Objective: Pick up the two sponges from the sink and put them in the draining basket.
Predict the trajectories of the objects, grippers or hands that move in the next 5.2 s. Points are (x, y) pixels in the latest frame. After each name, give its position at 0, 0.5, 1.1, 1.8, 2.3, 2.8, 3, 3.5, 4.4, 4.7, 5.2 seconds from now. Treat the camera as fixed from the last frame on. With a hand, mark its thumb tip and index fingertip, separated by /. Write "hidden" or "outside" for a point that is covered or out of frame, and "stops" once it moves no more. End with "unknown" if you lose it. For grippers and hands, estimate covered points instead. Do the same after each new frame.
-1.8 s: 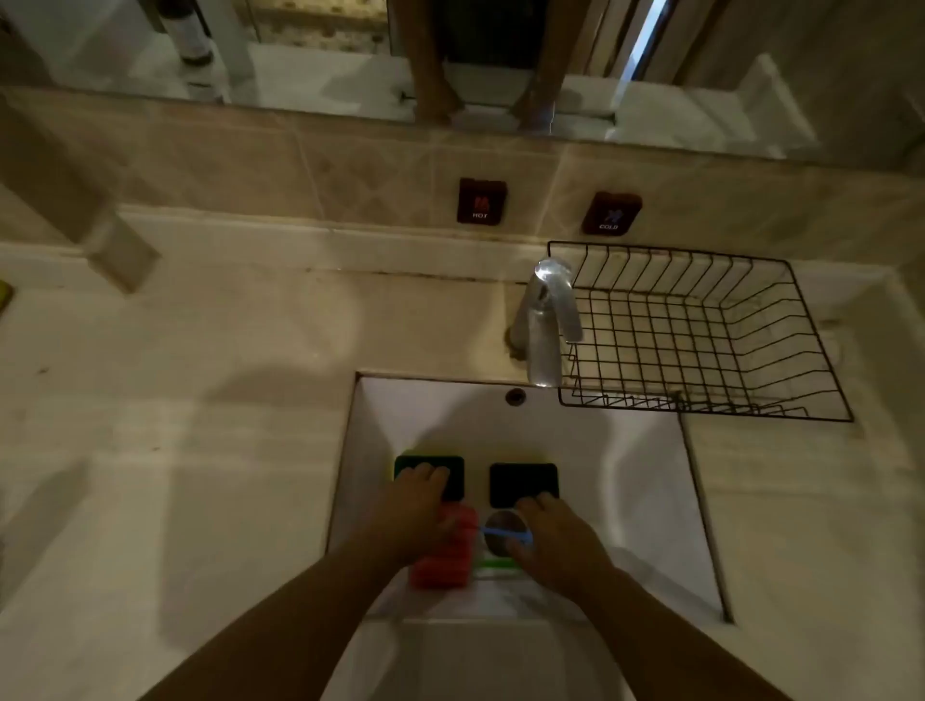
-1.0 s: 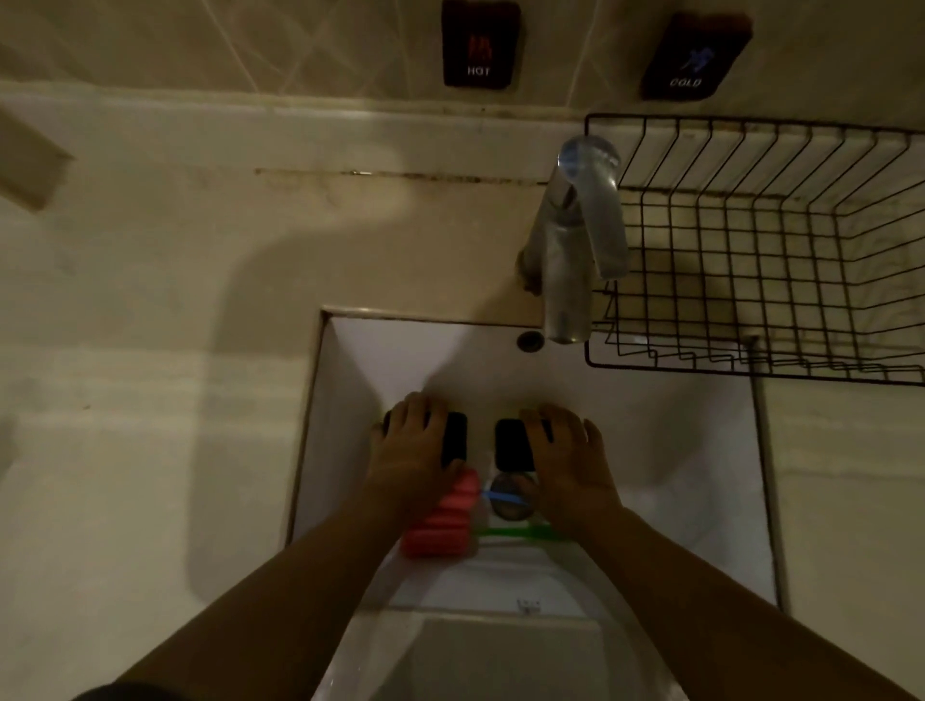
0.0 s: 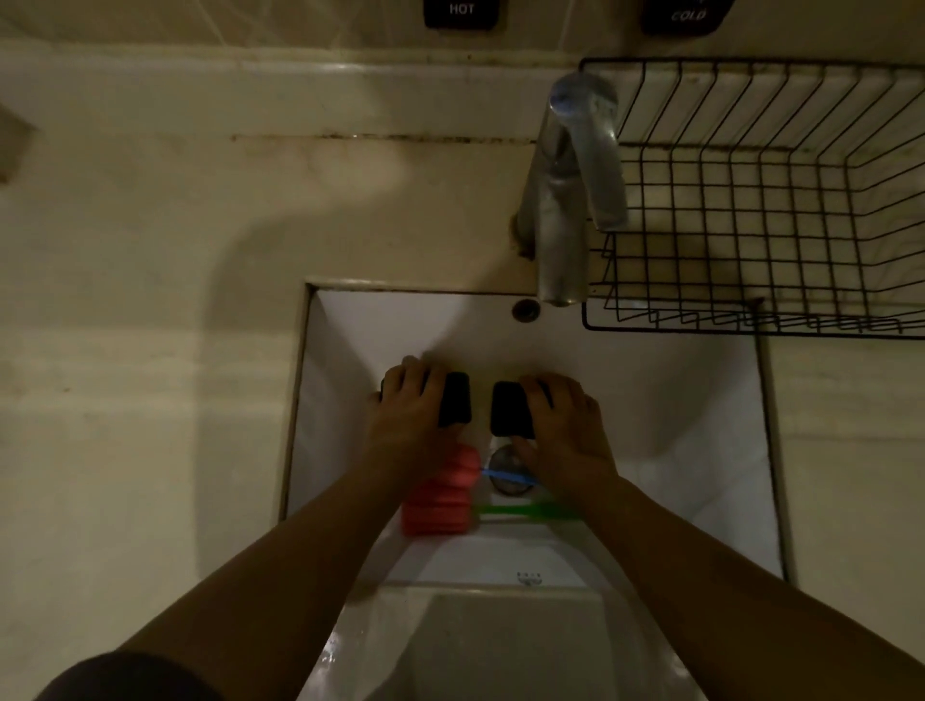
green and yellow sponge: (428, 399) (440, 406) (470, 423) (574, 413) (739, 351) (735, 244) (720, 223) (683, 184) (671, 168) stops
green and yellow sponge: (533, 409) (555, 417) (599, 437) (712, 431) (868, 363) (848, 250) (826, 226) (781, 185) (767, 165) (763, 167) (755, 169)
left hand: (458, 426)/(438, 365) (479, 435)/(458, 369) (510, 460)/(495, 360) (617, 452)/(599, 348) (786, 393)/(748, 299) (767, 278)/(748, 192) (739, 254)/(734, 169) (689, 212)/(693, 140) (679, 190)/(687, 128) (676, 193)/(682, 135) (688, 188)/(689, 136)
right hand: (515, 438)/(527, 380) (530, 449)/(550, 377) (557, 470)/(590, 374) (673, 460)/(699, 361) (819, 398)/(847, 302) (811, 286)/(832, 197) (787, 260)/(805, 176) (749, 220)/(765, 150) (739, 191)/(756, 147) (735, 194)/(753, 148) (739, 208)/(757, 148)

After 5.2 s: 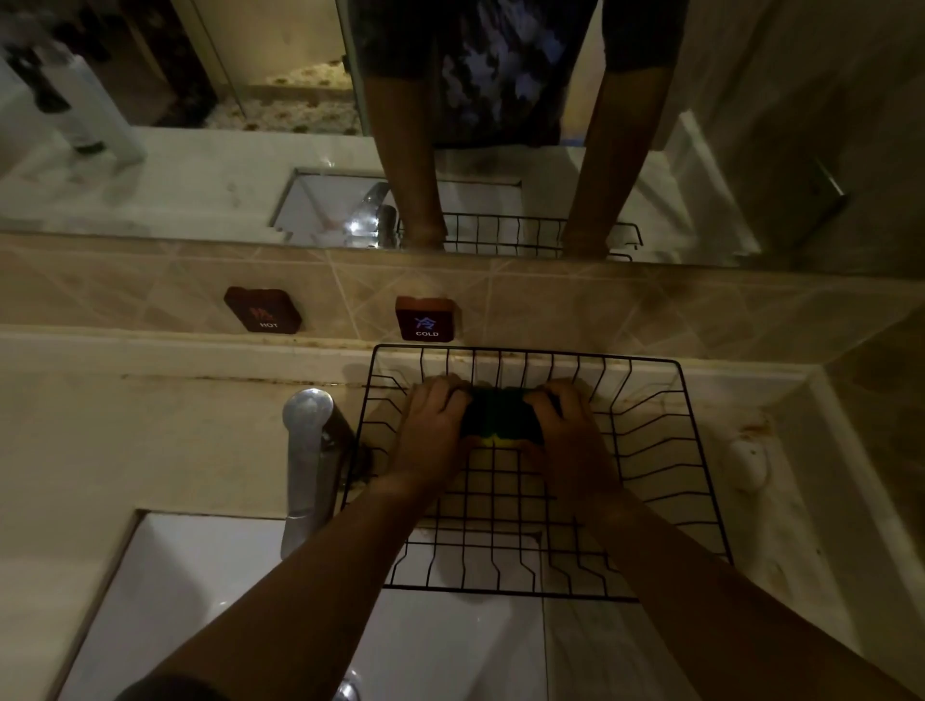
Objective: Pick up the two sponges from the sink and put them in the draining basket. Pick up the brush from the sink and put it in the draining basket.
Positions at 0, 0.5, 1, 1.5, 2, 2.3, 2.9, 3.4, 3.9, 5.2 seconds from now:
left hand: (474, 432)/(472, 392) (477, 431)/(468, 396) (465, 444)/(472, 418) (441, 521)/(449, 489) (323, 669)/(339, 600) outside/(286, 618) outside/(246, 698) outside outside outside
right hand: (522, 447)/(528, 402) (511, 439)/(531, 412) (513, 454)/(524, 409) (479, 540)/(487, 506) (381, 644)/(404, 590) outside/(358, 635) outside outside outside outside

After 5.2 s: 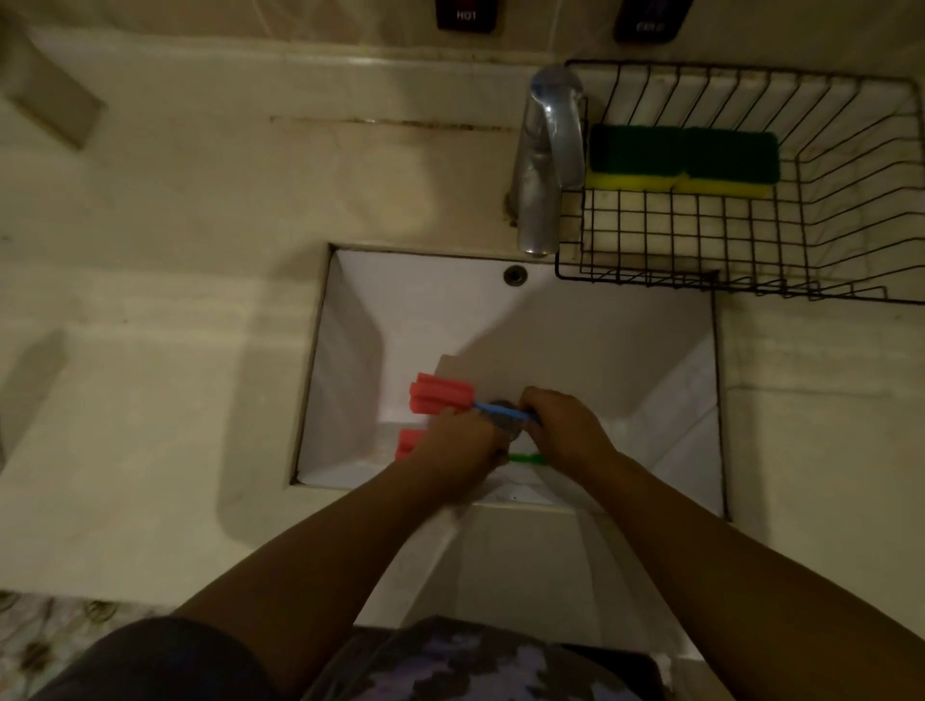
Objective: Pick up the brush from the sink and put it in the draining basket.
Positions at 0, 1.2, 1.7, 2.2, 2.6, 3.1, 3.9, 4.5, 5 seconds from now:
blue-handled brush with red foam head: (493, 409) (592, 249) (690, 218) (765, 184) (764, 175) (703, 191) (669, 219) (664, 222) (661, 222)
green-handled brush with red foam head: (487, 455) (567, 330) (663, 304) (749, 255) (746, 241) (699, 244) (671, 260) (666, 262) (663, 267)
left hand: (504, 450)/(507, 439) (625, 328)/(594, 330) (735, 290)/(708, 294) (825, 239)/(798, 247) (816, 226)/(789, 237) (749, 228)/(731, 241) (714, 242)/(702, 249) (706, 244)/(692, 256) (696, 244)/(687, 253)
right hand: (527, 422)/(525, 418) (647, 255)/(648, 282) (755, 223)/(759, 246) (832, 181)/(841, 202) (825, 172)/(840, 187) (758, 183)/(765, 195) (720, 208)/(714, 214) (713, 224)/(704, 214) (706, 222)/(705, 229)

